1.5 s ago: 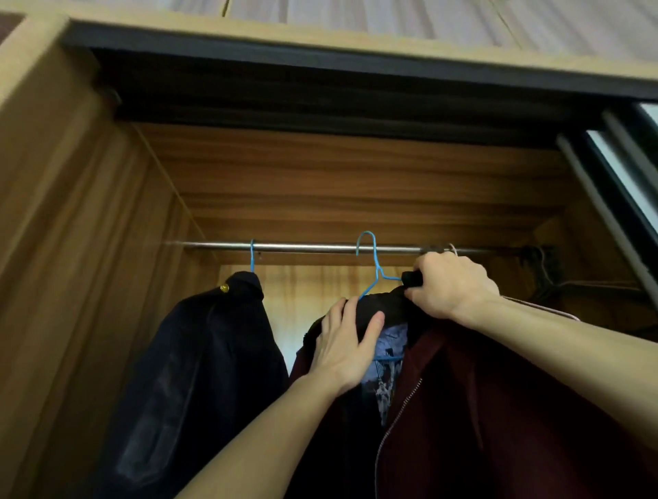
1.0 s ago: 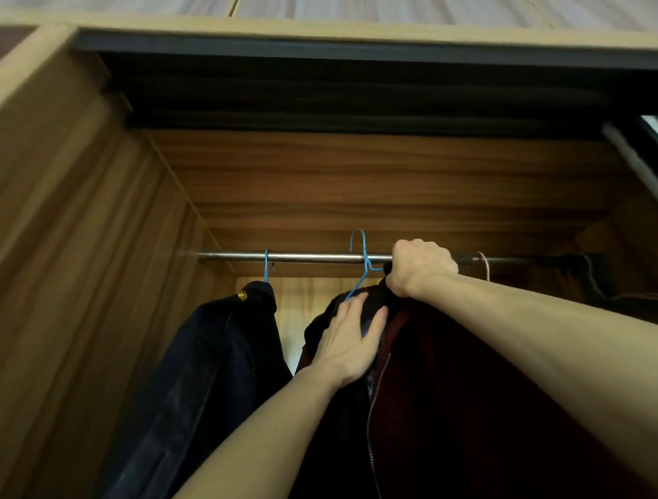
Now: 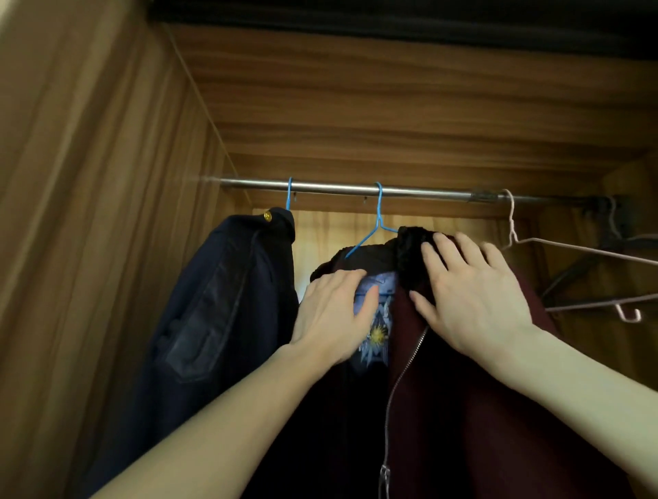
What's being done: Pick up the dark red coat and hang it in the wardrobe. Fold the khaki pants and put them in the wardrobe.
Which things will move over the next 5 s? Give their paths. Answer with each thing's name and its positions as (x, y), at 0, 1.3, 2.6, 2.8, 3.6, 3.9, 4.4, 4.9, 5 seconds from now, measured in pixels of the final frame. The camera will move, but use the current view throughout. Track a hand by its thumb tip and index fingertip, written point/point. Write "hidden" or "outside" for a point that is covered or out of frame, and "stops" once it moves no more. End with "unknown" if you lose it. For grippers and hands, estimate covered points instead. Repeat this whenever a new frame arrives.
dark red coat with blue hanger: (427, 391) outside hidden hidden hidden hidden hidden hidden hidden

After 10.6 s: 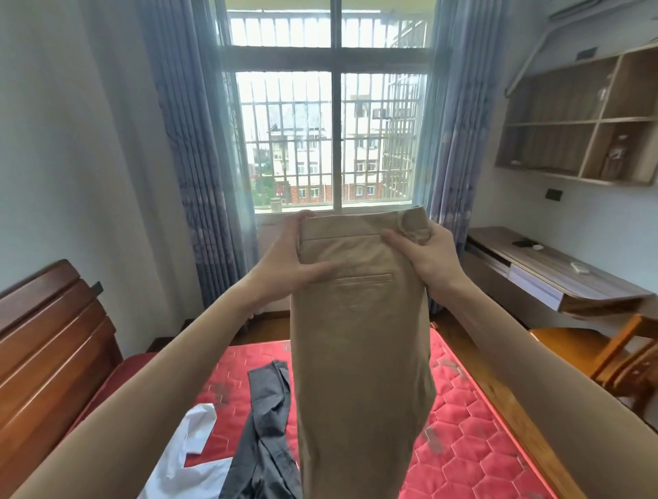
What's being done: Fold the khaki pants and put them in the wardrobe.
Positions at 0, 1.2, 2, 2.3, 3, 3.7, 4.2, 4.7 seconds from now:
khaki pants: (360, 355) (370, 366) (361, 277) (365, 371) outside outside stops
left hand: (339, 260)/(322, 222) (341, 294)/(335, 284) (325, 247)/(334, 238) (336, 404)/(350, 396) outside outside outside outside
right hand: (383, 234)/(389, 230) (394, 282)/(389, 278) (392, 238)/(388, 242) (410, 396)/(402, 394) outside outside outside outside

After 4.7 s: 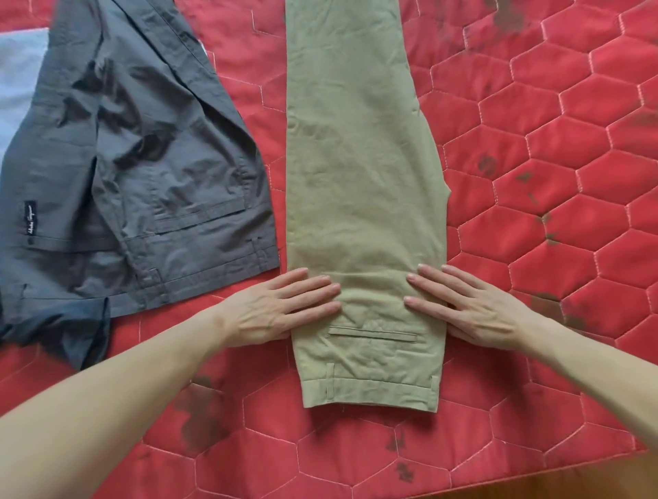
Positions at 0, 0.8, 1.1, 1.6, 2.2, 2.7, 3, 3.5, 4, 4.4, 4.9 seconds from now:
khaki pants: (362, 196) (367, 227) (358, 168) (363, 155) (358, 147) (358, 147) (358, 147) (357, 131) (357, 141) (353, 141) (351, 136)
left hand: (297, 317)/(333, 296) (316, 345)/(332, 304) (311, 265)/(324, 277) (304, 251)/(302, 266) (346, 241)/(344, 198) (336, 307)/(344, 239) (312, 299)/(337, 250) (317, 302)/(331, 283) (302, 241)/(307, 229) (297, 210)/(299, 197) (294, 208)/(287, 208)
right hand: (437, 310)/(408, 290) (416, 313)/(401, 295) (407, 255)/(414, 278) (422, 251)/(425, 259) (378, 235)/(392, 198) (381, 277)/(389, 219) (409, 310)/(401, 248) (448, 300)/(435, 272) (458, 248)/(463, 232) (429, 175)/(426, 184) (424, 179)/(429, 189)

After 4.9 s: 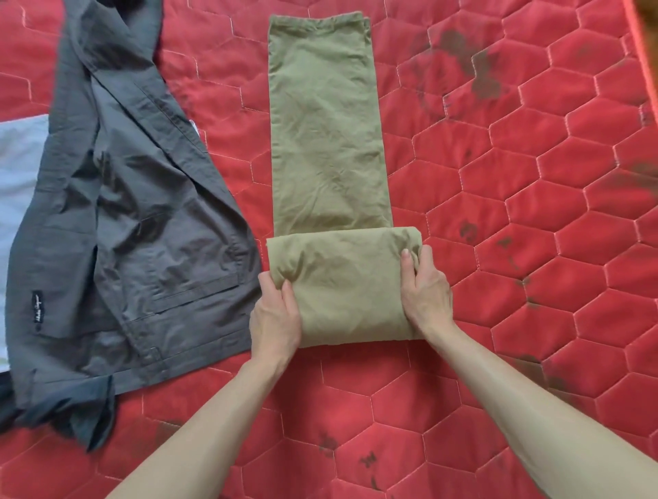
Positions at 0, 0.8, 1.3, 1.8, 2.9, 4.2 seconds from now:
khaki pants: (337, 211) (336, 212) (336, 212) (338, 220) (340, 260) (336, 249)
left hand: (285, 285)/(278, 286) (336, 332)/(313, 268) (309, 336)/(314, 280) (306, 345)/(321, 284) (292, 278)/(286, 268) (330, 294)/(314, 252)
right hand: (407, 254)/(413, 260) (369, 300)/(386, 253) (394, 346)/(393, 270) (412, 320)/(396, 274) (416, 249)/(412, 259) (346, 295)/(351, 255)

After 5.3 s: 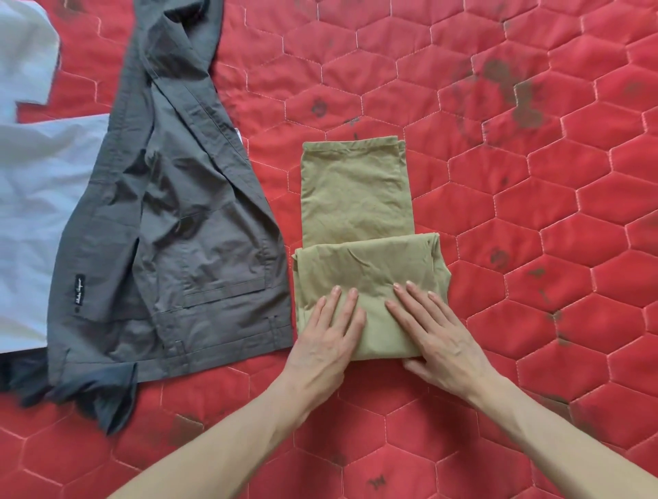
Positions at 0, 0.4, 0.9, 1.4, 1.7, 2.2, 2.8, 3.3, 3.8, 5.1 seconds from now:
khaki pants: (365, 262) (376, 289) (378, 276) (375, 265) (374, 270) (371, 305) hidden hidden hidden hidden
left hand: (328, 353)/(356, 312) (339, 363)/(361, 326) (329, 280)/(318, 264) (335, 255)/(312, 252) (337, 246)/(329, 256) (298, 270)/(323, 275) unknown
right hand: (409, 357)/(392, 296) (447, 352)/(432, 307) (427, 252)/(440, 257) (418, 238)/(445, 244) (410, 236)/(418, 244) (419, 289)/(405, 283) unknown

